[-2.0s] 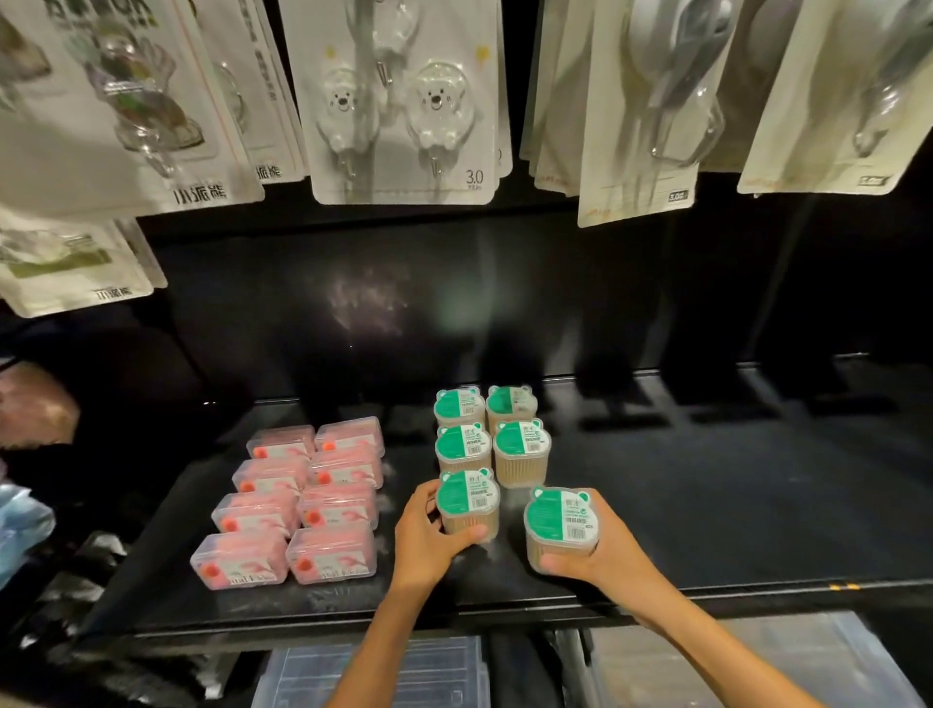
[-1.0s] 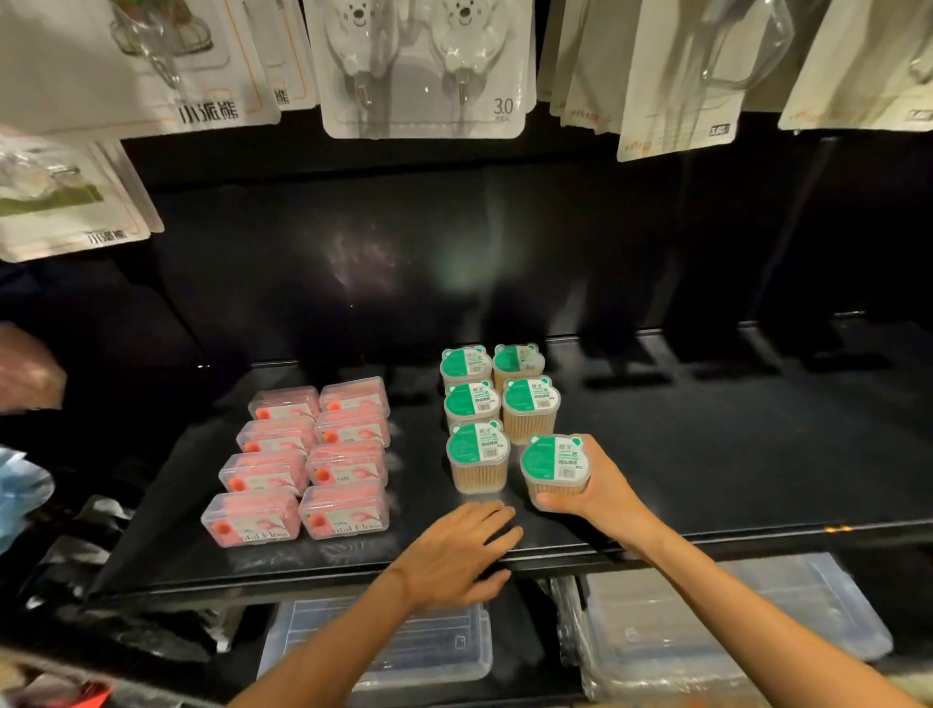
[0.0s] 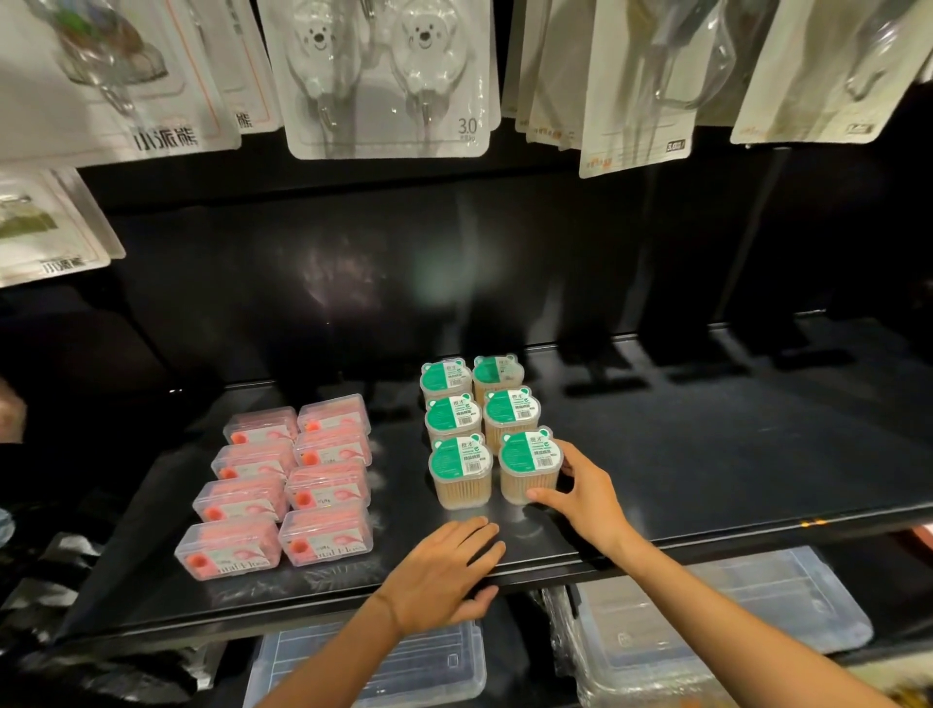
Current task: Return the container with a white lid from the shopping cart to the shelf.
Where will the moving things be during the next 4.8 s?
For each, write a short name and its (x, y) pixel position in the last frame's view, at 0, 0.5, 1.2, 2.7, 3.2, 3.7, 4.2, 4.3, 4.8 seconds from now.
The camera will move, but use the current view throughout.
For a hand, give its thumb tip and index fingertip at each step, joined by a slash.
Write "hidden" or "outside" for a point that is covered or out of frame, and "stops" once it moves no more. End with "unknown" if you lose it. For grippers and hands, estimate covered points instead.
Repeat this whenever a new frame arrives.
left hand: (494, 597)/(500, 554) (493, 602)/(502, 563) (911, 692)/(905, 630) outside outside outside outside outside outside
right hand: (526, 497)/(536, 446) (524, 498)/(536, 439) outside unknown

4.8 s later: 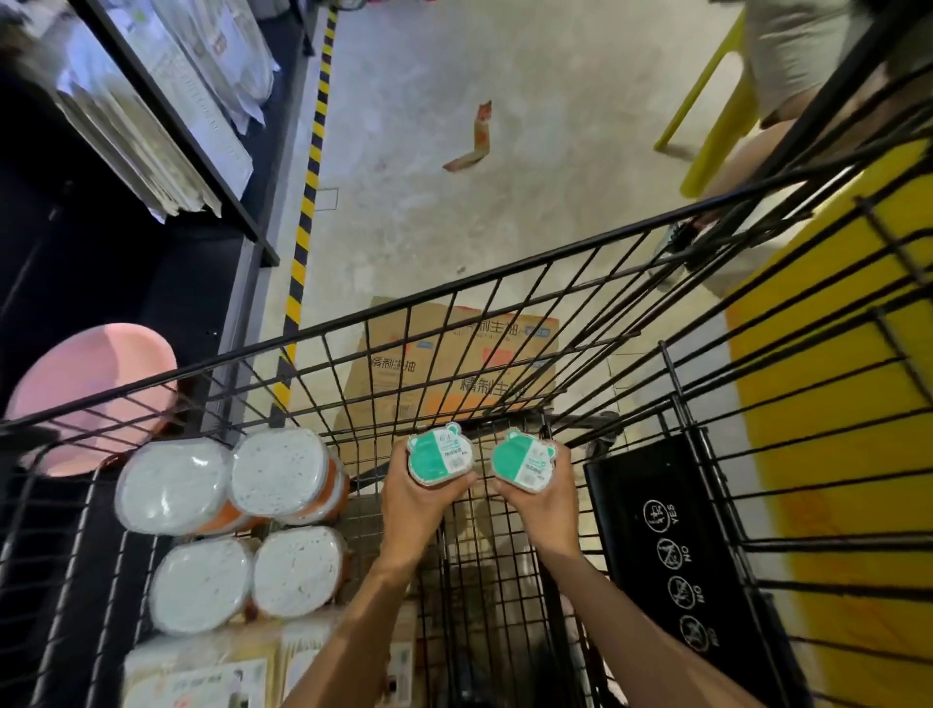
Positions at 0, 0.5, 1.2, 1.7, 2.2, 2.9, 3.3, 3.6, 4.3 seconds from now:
green-lidded bear-shaped toothpick container: (439, 455) (359, 560) hidden hidden hidden hidden hidden hidden hidden
green-lidded bear-shaped toothpick container: (523, 461) (558, 531) hidden hidden hidden hidden hidden hidden hidden
left hand: (476, 481)/(435, 443) (441, 593)/(334, 515) unknown
right hand: (491, 491)/(532, 445) (507, 601)/(553, 484) unknown

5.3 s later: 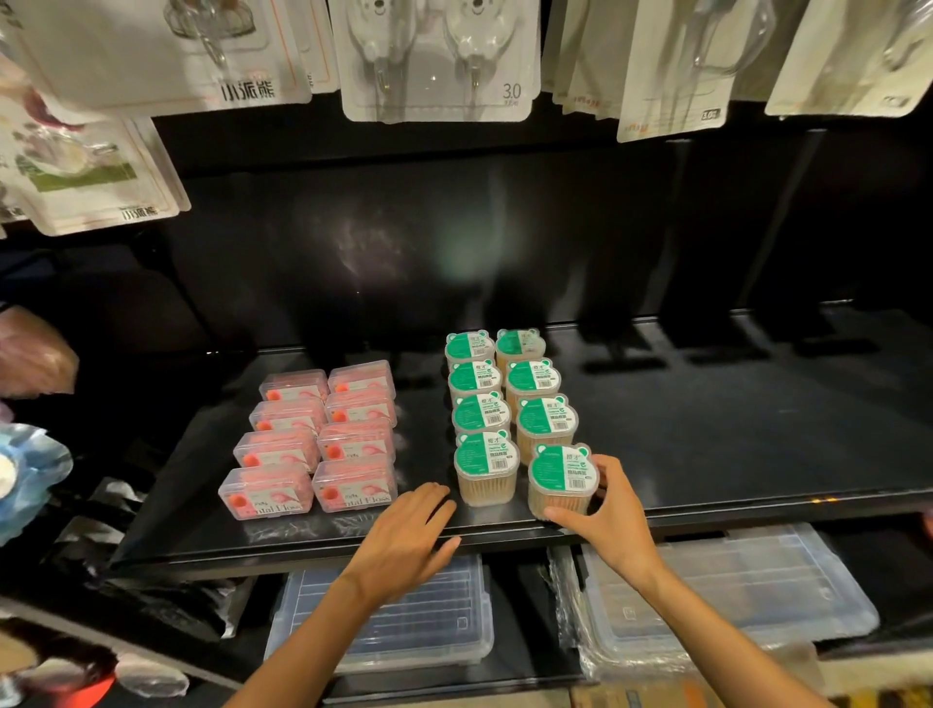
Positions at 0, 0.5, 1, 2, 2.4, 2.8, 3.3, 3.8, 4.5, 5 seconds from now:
green-lidded bear-shaped toothpick container: (563, 480) (554, 469) stops
left hand: (459, 534)/(450, 509) (458, 530)/(449, 513) (457, 529)/(449, 520) (513, 559)/(499, 534) (776, 589)/(773, 529) outside outside outside outside outside
right hand: (544, 516)/(576, 466) (537, 501)/(566, 456) (539, 494)/(566, 449) (637, 517)/(635, 481) (850, 616)/(858, 558) outside unknown

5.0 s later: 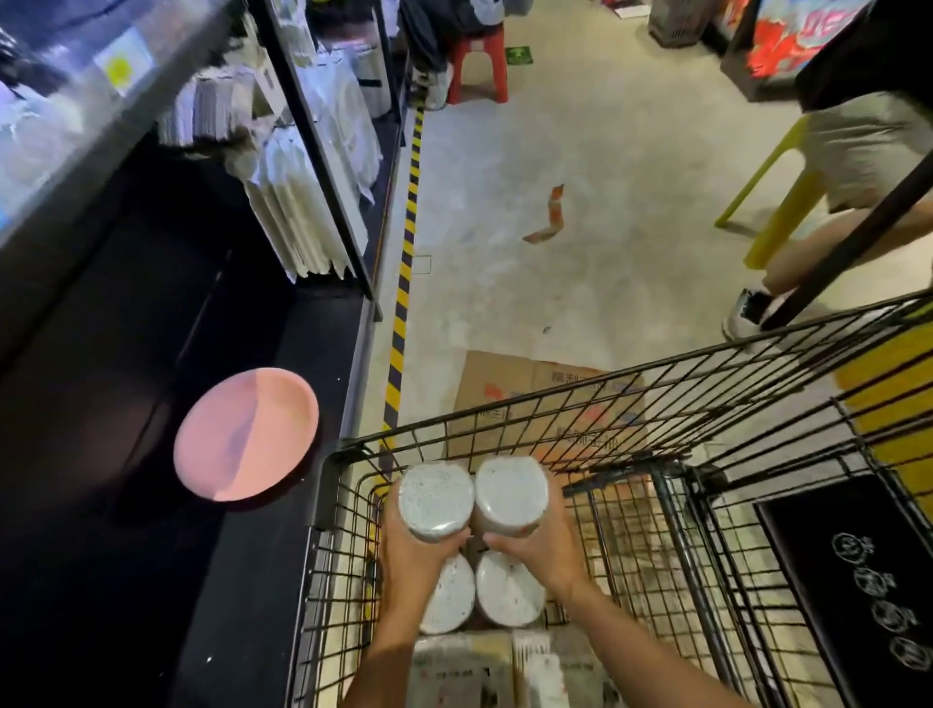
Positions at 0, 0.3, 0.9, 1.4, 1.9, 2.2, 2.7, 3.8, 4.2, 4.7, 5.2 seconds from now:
white-lidded cotton swab tub with orange label: (436, 501) (434, 502) outside hidden hidden hidden hidden hidden hidden hidden hidden
white-lidded cotton swab tub with orange label: (512, 495) (519, 496) (522, 620) hidden hidden hidden hidden hidden hidden hidden hidden
left hand: (473, 538)/(416, 485) (475, 543)/(405, 484) outside/(192, 693) unknown
right hand: (487, 547)/(526, 471) (489, 546)/(540, 473) outside/(525, 536) unknown

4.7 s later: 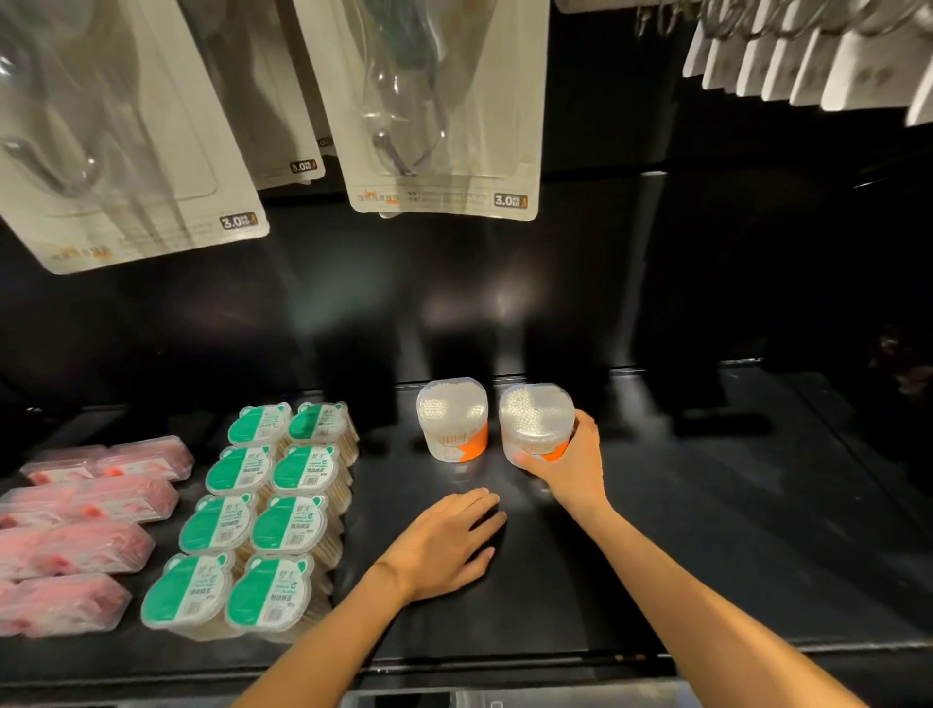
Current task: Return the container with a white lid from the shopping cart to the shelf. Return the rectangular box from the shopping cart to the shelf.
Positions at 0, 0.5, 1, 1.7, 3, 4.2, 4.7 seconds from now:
left hand: (493, 558)/(504, 522) (490, 560)/(503, 527) (483, 569)/(499, 529) outside outside outside outside
right hand: (507, 452)/(555, 408) (509, 448)/(545, 411) (608, 502)/(622, 462) unknown

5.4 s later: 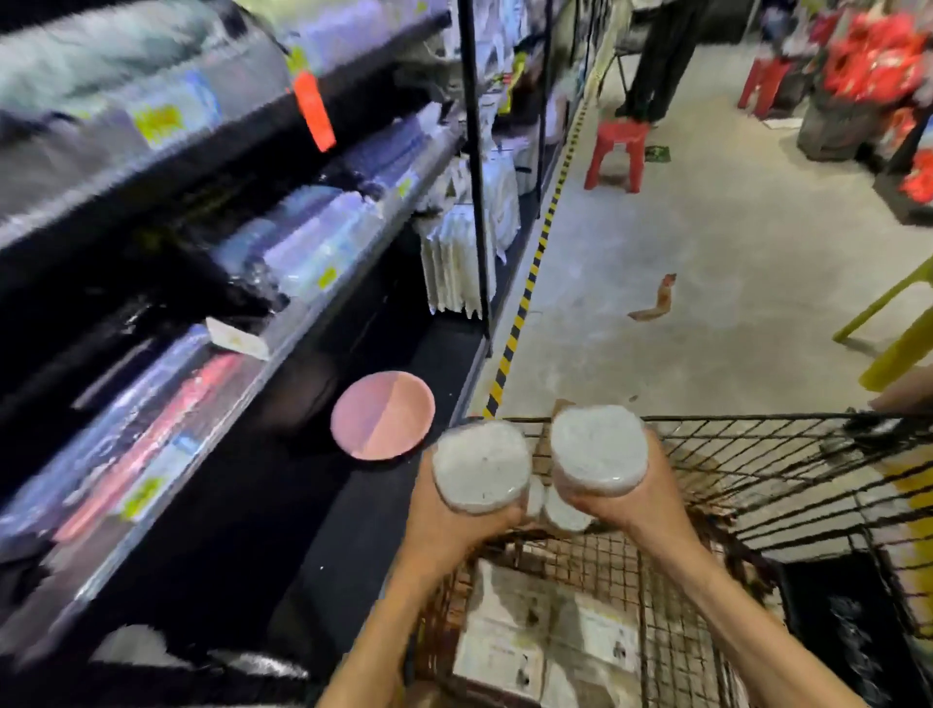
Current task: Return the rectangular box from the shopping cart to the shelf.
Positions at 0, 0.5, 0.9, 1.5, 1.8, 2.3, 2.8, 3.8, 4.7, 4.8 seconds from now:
white-lidded cotton swab tub with orange label: (481, 467) outside hidden hidden hidden hidden hidden hidden hidden hidden
white-lidded cotton swab tub with orange label: (598, 451) outside hidden hidden hidden hidden hidden hidden hidden hidden
left hand: (529, 516)/(482, 433) outside unknown
right hand: (559, 504)/(596, 419) outside unknown

